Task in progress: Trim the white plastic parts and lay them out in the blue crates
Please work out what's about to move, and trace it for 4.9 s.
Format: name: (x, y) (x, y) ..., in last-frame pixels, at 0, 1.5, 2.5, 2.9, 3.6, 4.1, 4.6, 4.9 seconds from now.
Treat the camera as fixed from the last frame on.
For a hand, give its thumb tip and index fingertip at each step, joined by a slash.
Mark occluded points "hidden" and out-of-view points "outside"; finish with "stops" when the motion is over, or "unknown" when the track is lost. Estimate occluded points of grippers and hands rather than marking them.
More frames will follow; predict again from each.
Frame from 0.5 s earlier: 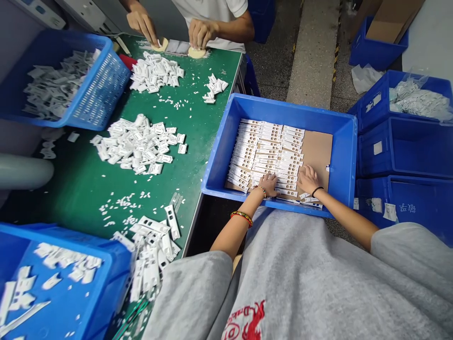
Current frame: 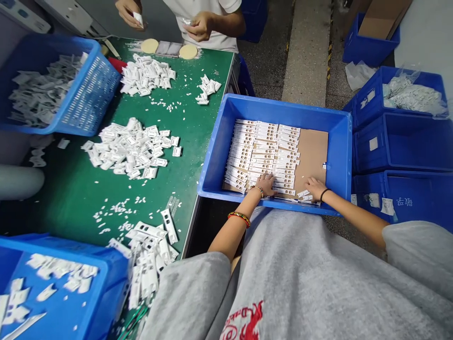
white plastic strip with square holes: (304, 194) (312, 144) (316, 138) (312, 137) (307, 128) (305, 143) hidden hidden
white plastic strip with square holes: (307, 198) (312, 149) (312, 147) (311, 142) (306, 132) (306, 148) hidden hidden
left hand: (276, 193)/(277, 179) (276, 193)/(276, 181) (276, 193)/(276, 181) (276, 193)/(276, 182) (276, 186)/(275, 174) (218, 221)/(223, 211) (175, 253)/(149, 270) (171, 253)/(146, 267)
right hand: (304, 191)/(304, 185) (314, 146)/(317, 141) (314, 148)/(317, 143) (312, 143)/(315, 139) (307, 133)/(311, 129) (278, 163)/(277, 163) (172, 227)/(169, 220) (172, 226)/(176, 227)

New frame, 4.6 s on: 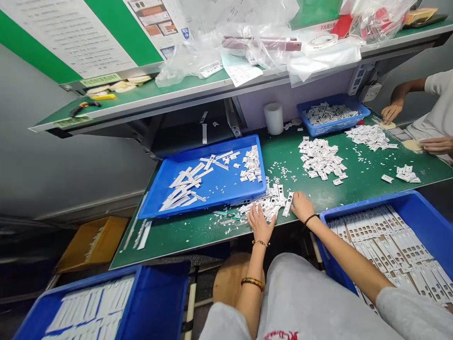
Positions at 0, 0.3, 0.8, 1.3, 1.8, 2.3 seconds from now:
small bunch of white plastic strips: (288, 203) (288, 202) (293, 196) (278, 184) (277, 179) (275, 172)
left hand: (272, 214)/(260, 204) (273, 212)/(262, 203) (271, 211)/(264, 202) (270, 204)/(265, 198) stops
right hand: (288, 203)/(290, 198) (290, 204)/(288, 206) (299, 192)/(295, 192) (278, 190)/(281, 188) (276, 187)/(278, 186) (273, 181)/(276, 180)

